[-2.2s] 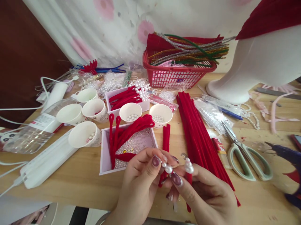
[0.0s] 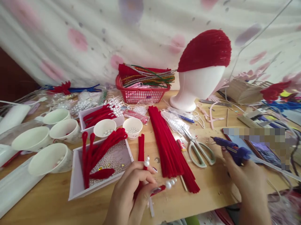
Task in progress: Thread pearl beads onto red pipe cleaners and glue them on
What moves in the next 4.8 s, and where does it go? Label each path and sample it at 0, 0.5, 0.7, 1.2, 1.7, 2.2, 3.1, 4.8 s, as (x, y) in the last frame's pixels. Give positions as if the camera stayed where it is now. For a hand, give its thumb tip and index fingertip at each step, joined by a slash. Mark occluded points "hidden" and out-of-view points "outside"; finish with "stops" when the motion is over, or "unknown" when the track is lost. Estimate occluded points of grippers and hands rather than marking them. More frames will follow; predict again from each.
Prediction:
blue hot glue gun: (236, 152) (211, 172) (209, 170) (206, 171) (205, 174) (203, 172) (203, 172) (217, 150)
red pipe cleaner with pearl-stacked tips: (158, 189) (153, 182) (154, 183) (157, 184) (156, 183) (155, 181) (157, 182) (143, 183)
left hand: (150, 178)/(154, 189) (152, 193)/(158, 201) (153, 197)/(158, 203) (157, 197)/(158, 204) (152, 188)/(156, 196) (150, 189)/(154, 197) (152, 191)/(155, 199) (150, 180)/(153, 188)
right hand: (219, 149)/(227, 160) (215, 177)/(196, 167) (214, 176)/(196, 169) (214, 173)/(198, 175) (213, 182)/(201, 176) (212, 180)/(204, 179) (215, 178)/(202, 177) unknown

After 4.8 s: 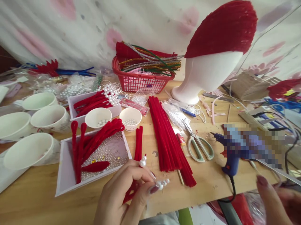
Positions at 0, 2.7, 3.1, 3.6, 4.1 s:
red pipe cleaner with pearl-stacked tips: (141, 181) (142, 187) (143, 185) (147, 187) (141, 180)
left hand: (149, 178)/(152, 187) (106, 168)/(113, 174) (108, 167)/(114, 174) (112, 175)/(120, 179) (111, 171)/(118, 166)

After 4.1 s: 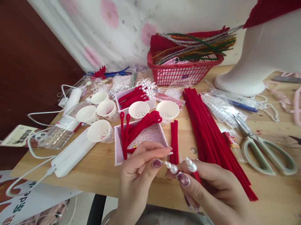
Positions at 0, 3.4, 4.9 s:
left hand: (161, 157)/(167, 154) (108, 136)/(113, 134) unknown
right hand: (177, 171)/(182, 200) (183, 148)/(171, 144) (197, 128)/(190, 120)

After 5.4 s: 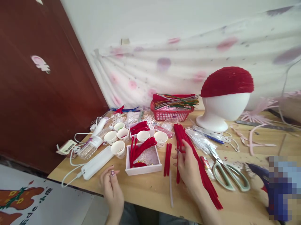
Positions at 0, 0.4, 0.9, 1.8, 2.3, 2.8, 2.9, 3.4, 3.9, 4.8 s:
folded red pipe cleaner: (178, 172) (181, 171) (174, 170) (159, 167) (163, 154) (171, 163) (169, 167) (172, 170) (169, 170) (168, 171)
left hand: (112, 174)/(118, 173) (144, 132)/(142, 130) (149, 142)/(146, 139) (151, 140)/(151, 137) (151, 137)/(150, 136) (153, 162)/(152, 166) (157, 171)/(153, 175) (160, 164)/(157, 178) (160, 162)/(159, 177) (157, 165)/(159, 181)
right hand: (179, 151)/(180, 140) (181, 161)/(172, 150) unknown

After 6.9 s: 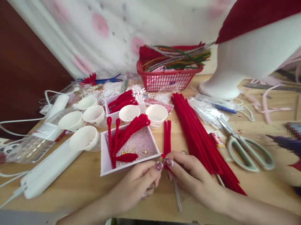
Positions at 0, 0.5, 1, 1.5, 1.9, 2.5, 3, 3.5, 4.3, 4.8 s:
folded red pipe cleaner: (166, 161) (171, 165) (171, 165) (170, 165) (173, 174) (172, 176) (171, 175) (175, 163) (175, 160) (170, 154)
white pearl bead: hidden (165, 168) (165, 168) (164, 169) (165, 174) (167, 179) (165, 178) (169, 166) (170, 164) (165, 158)
white pearl bead: hidden hidden hidden (108, 181) (150, 166) (164, 167) (165, 168) (163, 154) (168, 154) (163, 145)
right hand: (164, 161)/(168, 178) (174, 166)/(176, 182) unknown

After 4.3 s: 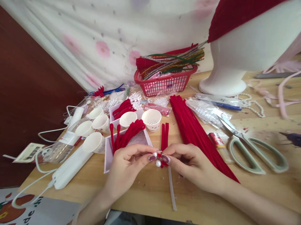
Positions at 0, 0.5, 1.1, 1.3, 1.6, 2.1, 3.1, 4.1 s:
folded red pipe cleaner: (163, 160) (156, 154) (162, 145) (163, 146) (163, 146) (164, 148) (162, 154) (162, 143)
white pearl bead: (158, 163) (151, 157) (158, 147) (159, 148) (160, 148) (160, 149) (155, 155) (155, 142)
white pearl bead: (155, 154) (149, 146) (154, 140) (155, 141) (156, 141) (156, 143) (159, 144) (160, 137)
left hand: (154, 155)/(158, 152) (152, 142)/(152, 142) (157, 139)/(159, 136) (157, 139)/(159, 137) (159, 140)/(159, 137) (158, 141)/(160, 138) (160, 144)/(156, 121) (160, 125)/(158, 122)
right hand: (162, 159)/(159, 166) (153, 152)/(157, 159) (163, 141)/(166, 152) (164, 141)/(166, 153) (164, 142)/(168, 154) (164, 142)/(169, 155) (164, 149)/(166, 161) (162, 149)/(161, 154)

